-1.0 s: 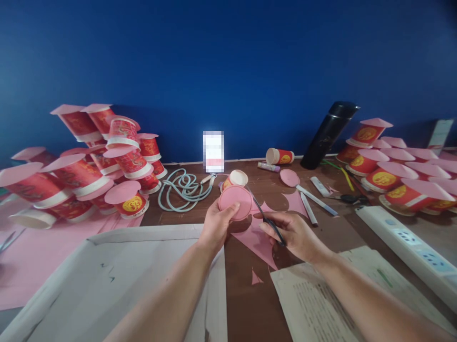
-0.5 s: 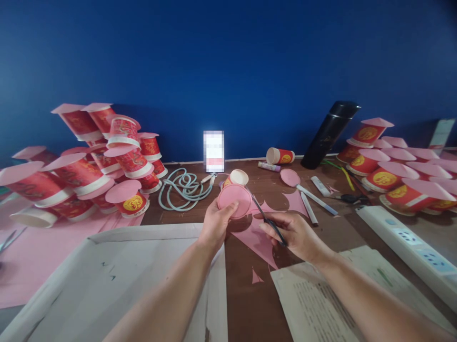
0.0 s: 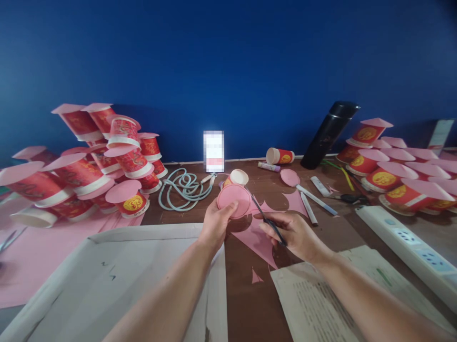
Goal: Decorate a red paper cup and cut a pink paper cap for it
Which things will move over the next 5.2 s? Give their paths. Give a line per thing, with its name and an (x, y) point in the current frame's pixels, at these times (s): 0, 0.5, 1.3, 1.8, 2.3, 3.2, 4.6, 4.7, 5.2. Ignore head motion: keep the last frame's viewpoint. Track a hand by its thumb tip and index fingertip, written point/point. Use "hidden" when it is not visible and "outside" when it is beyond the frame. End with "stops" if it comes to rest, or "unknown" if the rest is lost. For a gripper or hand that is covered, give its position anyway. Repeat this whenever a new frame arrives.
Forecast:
right hand: (261, 225)/(262, 233) (261, 222)/(257, 227) (261, 221)/(254, 216) (260, 223)/(254, 216) (261, 224)/(256, 221) (255, 226)/(249, 220) (258, 225)/(257, 228) (258, 225)/(258, 229) (258, 226)/(254, 224)

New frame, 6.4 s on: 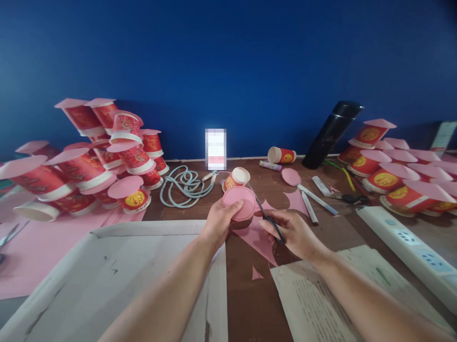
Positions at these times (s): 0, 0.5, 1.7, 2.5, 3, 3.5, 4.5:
left hand: (245, 199)/(245, 196) (244, 199)/(243, 196) (245, 199)/(243, 197) (244, 200)/(243, 197) (245, 200)/(243, 197) (243, 199)/(242, 196) (237, 197)/(235, 196)
right hand: (259, 222)/(255, 221) (260, 221)/(258, 225) (260, 221)/(259, 228) (260, 222)/(258, 227) (261, 223)/(258, 225) (260, 223)/(261, 232) (261, 219)/(255, 216)

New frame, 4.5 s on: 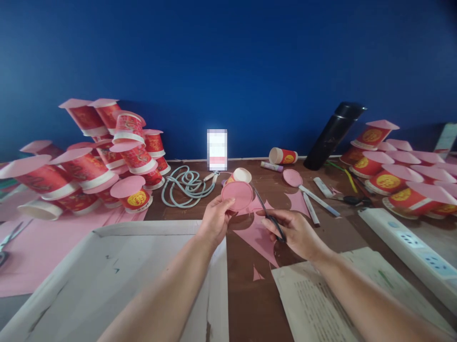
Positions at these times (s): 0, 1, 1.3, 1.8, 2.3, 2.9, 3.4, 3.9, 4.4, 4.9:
black-handled scissors: (266, 215) (258, 227) (259, 227) (258, 228) (256, 230) (256, 228) (256, 229) (256, 228) (255, 228) (273, 215)
left hand: (238, 197)/(237, 196) (237, 194)/(235, 196) (237, 195)/(235, 196) (237, 194)/(235, 197) (238, 194)/(235, 199) (238, 195)/(234, 199) (236, 195)/(233, 200) (237, 195)/(233, 200) (236, 194)/(232, 199) (230, 191)/(227, 194)
right hand: (262, 220)/(256, 216) (255, 237)/(248, 232) (254, 236)/(250, 234) (255, 236)/(260, 244) (253, 237)/(253, 238) (253, 236)/(261, 244) (254, 238)/(257, 242) (254, 235)/(258, 241) (254, 235)/(266, 246) (274, 220)/(275, 213)

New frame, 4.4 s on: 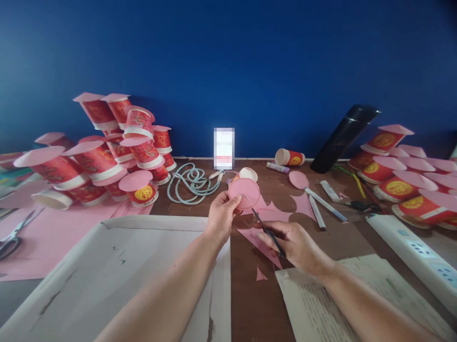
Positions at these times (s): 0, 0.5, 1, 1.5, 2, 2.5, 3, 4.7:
pink paper circle: (244, 194) (238, 189) (260, 211) (259, 210) (259, 209) (263, 220) (264, 223) (259, 231)
black-handled scissors: (264, 228) (280, 216) (288, 212) (290, 215) (283, 209) stops
left hand: (243, 194)/(238, 198) (237, 190)/(233, 193) (260, 208)/(256, 205) (257, 209)/(255, 204) (258, 208)/(255, 204) (257, 225)/(262, 210) (260, 226)/(264, 229) (261, 228)/(259, 229)
right hand: (259, 235)/(271, 247) (279, 221)/(281, 215) (289, 223)/(287, 207) (293, 221)/(286, 213) (282, 210)/(282, 197) (273, 216)/(272, 206) (272, 215)/(270, 205) unknown

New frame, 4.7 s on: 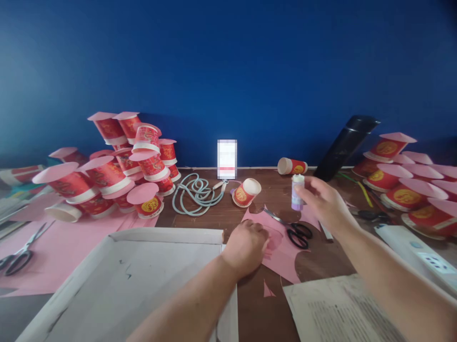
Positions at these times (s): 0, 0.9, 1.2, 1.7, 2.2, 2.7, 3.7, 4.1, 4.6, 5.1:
pink paper circle: (266, 243) (271, 238) (269, 240) (270, 239) (271, 239) (269, 238) (266, 233) (270, 233) (269, 228) (270, 223)
white and purple glue stick: hidden (306, 227) (301, 223) (306, 230) (304, 223) (291, 233) (288, 228) (285, 226) (275, 229) (276, 232)
left hand: (268, 240)/(265, 241) (268, 237)/(267, 247) (267, 233)/(268, 240) (266, 233)/(265, 240) (266, 231)/(265, 240) (264, 232)/(265, 238) (265, 236)/(264, 212) (273, 239)/(275, 222) (269, 235)/(272, 226) (264, 233)/(268, 229)

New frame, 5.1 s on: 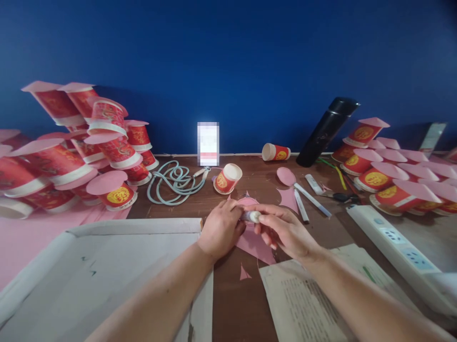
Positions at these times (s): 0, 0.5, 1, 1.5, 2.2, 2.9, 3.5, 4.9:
white and purple glue stick: (251, 217) (252, 219) (251, 220) (237, 205) (237, 204) (240, 205) (241, 206) (217, 197)
left hand: (242, 219)/(247, 214) (243, 222)/(248, 217) (243, 222)/(248, 218) (240, 213)/(234, 215) (241, 213)/(235, 214) (243, 216)/(237, 212) (242, 214)/(237, 213) (244, 227)/(245, 228)
right hand: (258, 214)/(245, 208) (257, 214)/(246, 208) (254, 216)/(244, 211) (262, 219)/(261, 215) (262, 210)/(260, 207) (267, 212)/(264, 205) (274, 204)/(267, 198) (279, 204)/(268, 199)

